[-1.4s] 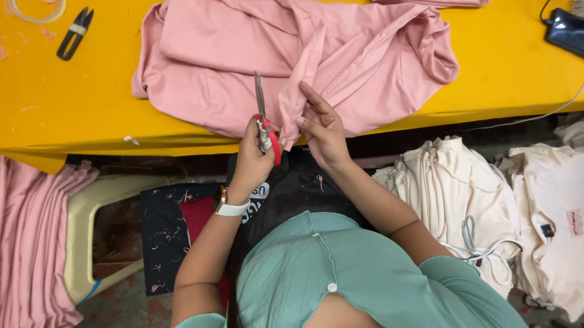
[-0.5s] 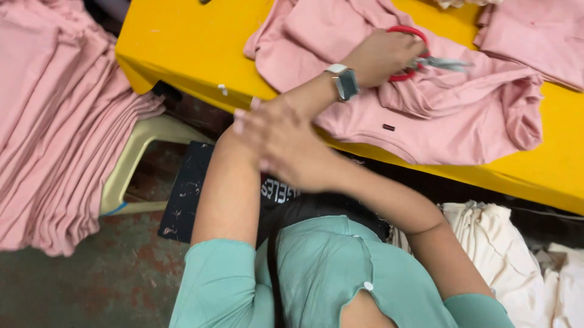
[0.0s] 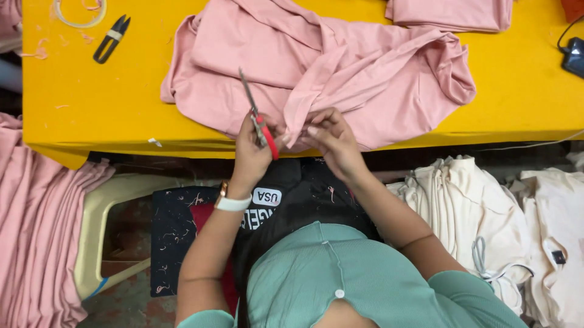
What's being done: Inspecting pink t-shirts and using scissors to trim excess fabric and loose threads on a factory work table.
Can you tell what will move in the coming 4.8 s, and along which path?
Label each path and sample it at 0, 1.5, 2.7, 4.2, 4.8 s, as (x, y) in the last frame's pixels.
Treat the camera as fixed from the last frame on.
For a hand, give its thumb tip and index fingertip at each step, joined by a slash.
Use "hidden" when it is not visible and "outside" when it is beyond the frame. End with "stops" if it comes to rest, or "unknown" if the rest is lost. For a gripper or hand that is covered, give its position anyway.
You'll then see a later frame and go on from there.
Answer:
red-handled scissors: (258, 118) (297, 164) (306, 155) stops
left hand: (289, 136)/(272, 120) (288, 181)/(286, 167) (295, 177)/(296, 157) (299, 180)/(300, 160) (301, 179)/(301, 159)
right hand: (312, 130)/(317, 122) (322, 138)/(338, 106) (322, 136)/(340, 104) stops

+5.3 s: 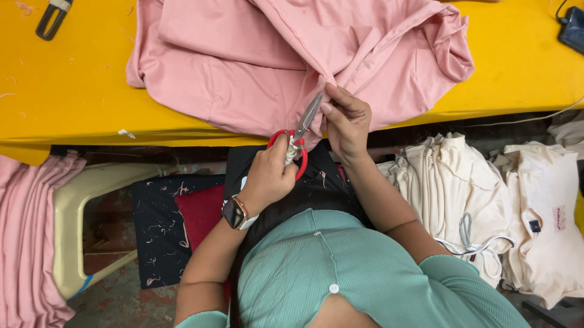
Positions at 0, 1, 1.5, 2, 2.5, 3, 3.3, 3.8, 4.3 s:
red-handled scissors: (297, 138) (295, 119) (102, 60) (219, 136) (242, 140) (278, 151) (291, 139) (301, 137) (307, 134)
pink t-shirt: (299, 59) (305, 60) (320, 24) (302, 67) (287, 66) (289, 72) stops
left hand: (289, 165)/(292, 147) (306, 140)/(302, 124) (196, 119)/(171, 92) (254, 166)/(241, 151) (269, 152)/(254, 144) (284, 168)/(280, 151) (286, 163)/(284, 143) (293, 159)/(294, 139) (298, 160)/(298, 135)
right hand: (323, 110)/(333, 84) (250, 15)/outside outside (418, 24)/(432, 5) (336, 24)/(348, 19) (305, 107)/(314, 79) (318, 112)/(331, 80) (323, 115)/(344, 81) (329, 116)/(347, 85)

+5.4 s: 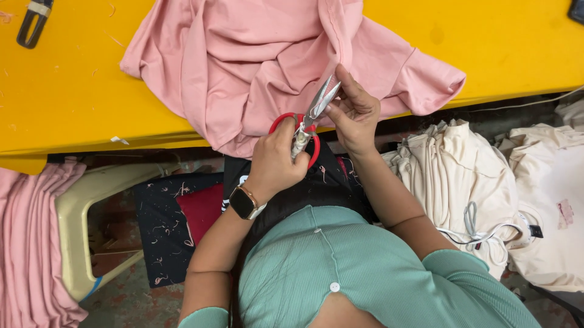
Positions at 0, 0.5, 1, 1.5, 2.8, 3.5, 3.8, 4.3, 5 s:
red-handled scissors: (307, 123) (311, 122) (314, 121) (311, 120) (315, 118) (286, 110) (278, 122) (271, 112) (284, 134)
left hand: (299, 154)/(298, 130) (302, 153)/(302, 129) (304, 151)/(305, 129) (302, 151)/(304, 129) (302, 146)/(303, 127) (309, 128)/(297, 114) (298, 140)/(288, 128) (283, 131)/(278, 116) (305, 146)/(293, 135)
right hand: (323, 106)/(342, 68) (329, 104)/(349, 69) (337, 100)/(354, 70) (337, 99)/(353, 69) (340, 96)/(358, 62) (325, 99)/(330, 64) (326, 79)/(328, 42) (343, 56)/(349, 13) (317, 118)/(318, 94)

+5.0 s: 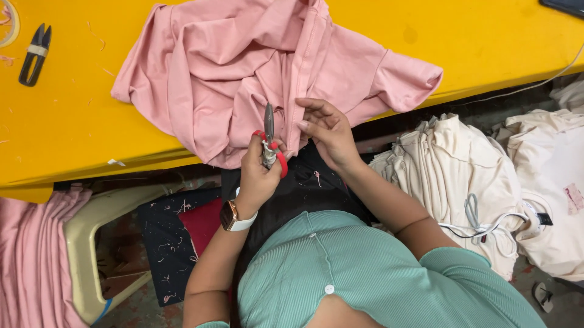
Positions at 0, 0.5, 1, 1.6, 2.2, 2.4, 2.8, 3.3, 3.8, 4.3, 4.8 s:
red-handled scissors: (271, 143) (282, 149) (286, 144) (287, 144) (290, 142) (292, 140) (291, 140) (294, 138) (293, 139) (295, 136) (296, 133)
left hand: (293, 153)/(279, 143) (278, 172)/(273, 153) (282, 170)/(279, 148) (281, 170)/(282, 153) (282, 168)/(281, 146) (286, 166)/(284, 142) (284, 164)/(284, 141) (288, 164)/(288, 141) (286, 164)/(285, 143) (290, 163)/(290, 142) (291, 162)/(292, 140)
right hand: (300, 125)/(299, 102) (304, 119)/(312, 91) (307, 121)/(318, 93) (313, 116)/(320, 93) (310, 121)/(325, 87) (311, 120)/(327, 86) (309, 119)/(325, 85) (313, 115)/(327, 83) (314, 114)/(328, 82) (316, 113)/(327, 85) (311, 116)/(327, 81)

